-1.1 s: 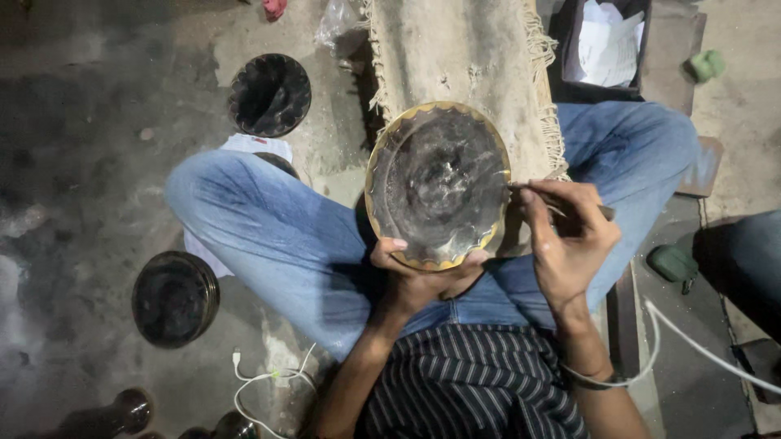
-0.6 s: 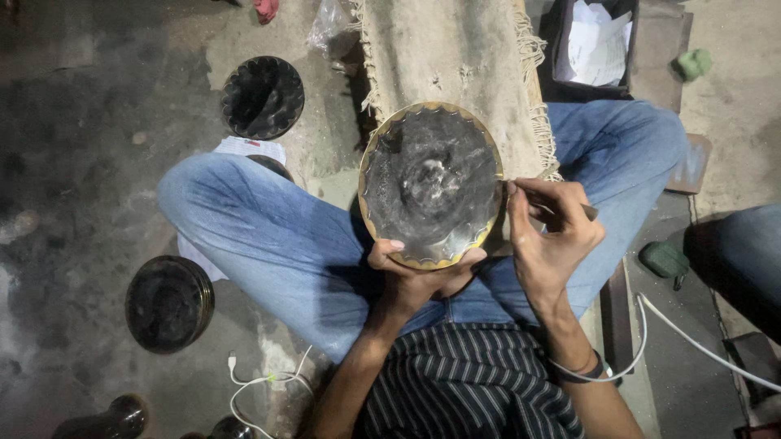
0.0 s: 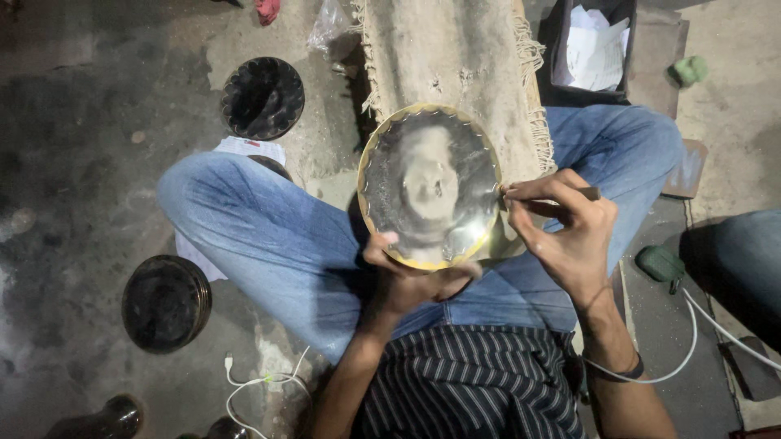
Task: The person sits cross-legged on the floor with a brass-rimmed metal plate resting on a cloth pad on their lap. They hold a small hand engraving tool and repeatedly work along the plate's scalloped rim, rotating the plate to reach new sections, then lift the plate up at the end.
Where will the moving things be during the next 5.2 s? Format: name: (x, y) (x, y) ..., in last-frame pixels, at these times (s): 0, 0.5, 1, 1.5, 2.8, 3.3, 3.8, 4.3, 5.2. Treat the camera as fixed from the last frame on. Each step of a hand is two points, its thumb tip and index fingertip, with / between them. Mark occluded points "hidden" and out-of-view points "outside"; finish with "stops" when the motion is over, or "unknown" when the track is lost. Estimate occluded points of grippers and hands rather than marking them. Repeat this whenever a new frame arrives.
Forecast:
dark metal plate with scalloped brass rim: (430, 187) (425, 187) (432, 187) (431, 186) (429, 185) (423, 180) (55, 292) (141, 312) (147, 307)
small hand engraving tool: (552, 194) (553, 180) (551, 183) (549, 184) (547, 195) (575, 168) (580, 166) (574, 171) (573, 170)
left hand: (479, 277)/(421, 221) (456, 257)/(466, 256) (460, 280)/(390, 218) (457, 278)/(378, 218) (468, 266)/(393, 229) (458, 262)/(378, 215) (120, 338)/(127, 335) (146, 312)/(93, 369) (175, 290)/(105, 366)
right hand: (514, 201)/(513, 186) (518, 175)/(524, 165) (517, 178)/(524, 166) (514, 183)/(515, 171) (508, 196)/(511, 184) (606, 150)/(593, 149) (623, 141)/(594, 140) (611, 140)/(584, 143) (608, 138)/(578, 143)

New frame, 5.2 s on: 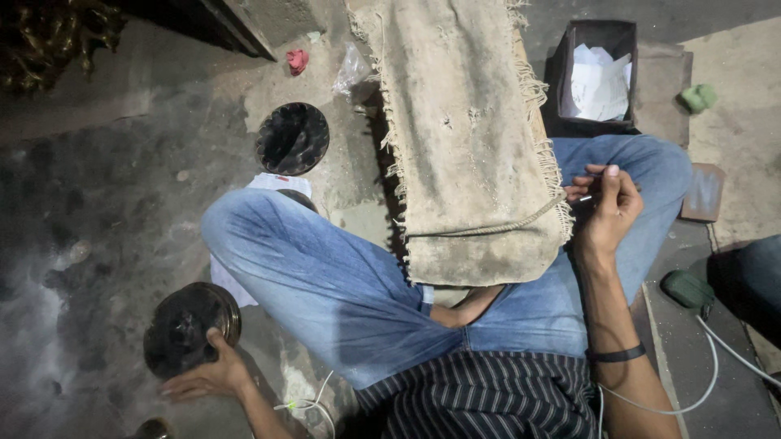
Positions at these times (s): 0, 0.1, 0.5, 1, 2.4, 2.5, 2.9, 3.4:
dark round metal plate: (293, 200) (293, 200) (293, 200) (293, 200) hidden hidden (228, 305) (93, 118)
left hand: (210, 316)/(144, 389) (207, 316)/(137, 390) (287, 296)/(269, 290) (290, 296)/(276, 289) (244, 277)/(247, 280) (256, 276)/(246, 274) (227, 281)/(214, 277) (51, 187)/outside

